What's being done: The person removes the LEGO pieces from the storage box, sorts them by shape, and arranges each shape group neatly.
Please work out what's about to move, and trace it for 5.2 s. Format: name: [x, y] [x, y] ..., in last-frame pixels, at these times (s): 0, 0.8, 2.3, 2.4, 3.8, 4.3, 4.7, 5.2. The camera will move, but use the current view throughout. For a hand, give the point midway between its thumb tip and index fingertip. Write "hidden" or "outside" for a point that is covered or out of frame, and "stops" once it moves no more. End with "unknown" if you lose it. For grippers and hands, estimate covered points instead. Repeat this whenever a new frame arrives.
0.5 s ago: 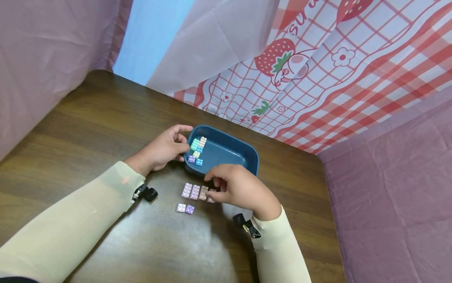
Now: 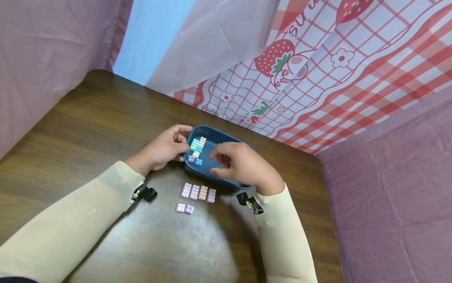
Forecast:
blue square LEGO brick: [198, 162] [198, 162] [198, 164] [198, 164] [206, 159] [207, 164] [207, 175] [206, 191]
right hand: [215, 166] [207, 156] [202, 164] [202, 164] [210, 161] [212, 166] [211, 176] [210, 193]

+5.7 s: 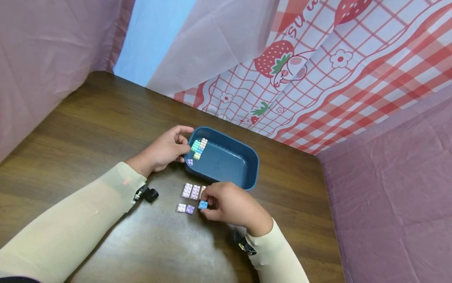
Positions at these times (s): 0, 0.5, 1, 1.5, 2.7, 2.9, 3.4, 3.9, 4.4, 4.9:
blue square LEGO brick: [203, 205] [199, 212] stops
right hand: [208, 206] [204, 213] [201, 214] [201, 215] [204, 207] [210, 199] [216, 171] [214, 155] [204, 149] [199, 159]

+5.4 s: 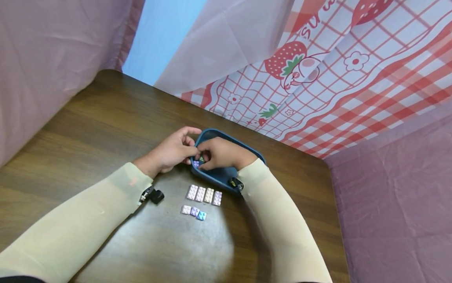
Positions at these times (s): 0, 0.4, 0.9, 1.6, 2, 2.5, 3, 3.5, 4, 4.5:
purple square LEGO brick: [196, 164] [196, 164] [197, 164] [202, 162] [212, 157] [222, 175] [222, 194] [216, 211] [210, 217] [211, 217]
right hand: [203, 163] [203, 164] [204, 164] [208, 162] [218, 159] [227, 178] [227, 198] [222, 214] [216, 220] [214, 221]

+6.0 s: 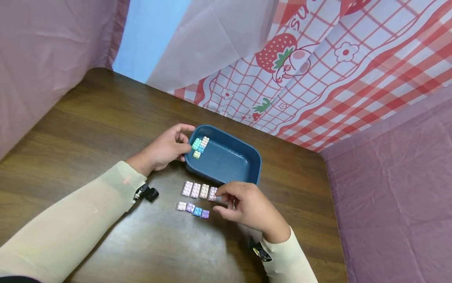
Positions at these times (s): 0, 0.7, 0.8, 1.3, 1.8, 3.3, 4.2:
blue square LEGO brick: [201, 149] [201, 149] [201, 149] [201, 149] [201, 149] [203, 153] [212, 151]
right hand: [220, 202] [225, 160] [223, 155] [213, 144] [207, 150] [209, 154] [217, 152]

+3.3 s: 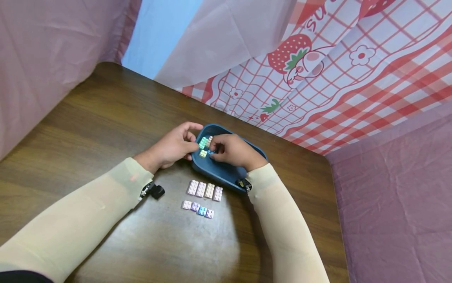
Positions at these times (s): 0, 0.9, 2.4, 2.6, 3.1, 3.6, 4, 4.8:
blue square LEGO brick: [210, 153] [219, 151] [230, 205] [226, 212] [221, 214] stops
right hand: [216, 154] [224, 152] [232, 206] [230, 212] [224, 215] [222, 216] [222, 215] [236, 192]

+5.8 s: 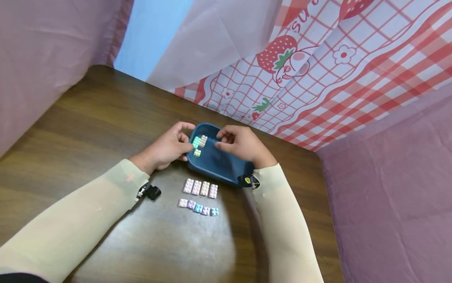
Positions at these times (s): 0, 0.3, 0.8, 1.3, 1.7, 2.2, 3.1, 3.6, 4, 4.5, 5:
peach rectangular LEGO brick: [203, 141] [203, 141] [203, 141] [203, 140] [203, 140] [206, 141] [224, 150] [231, 177] [229, 191] [225, 195] [224, 194]
right hand: [221, 141] [216, 139] [209, 140] [207, 142] [208, 143] [211, 142] [229, 152] [236, 179] [234, 193] [230, 196] [229, 195]

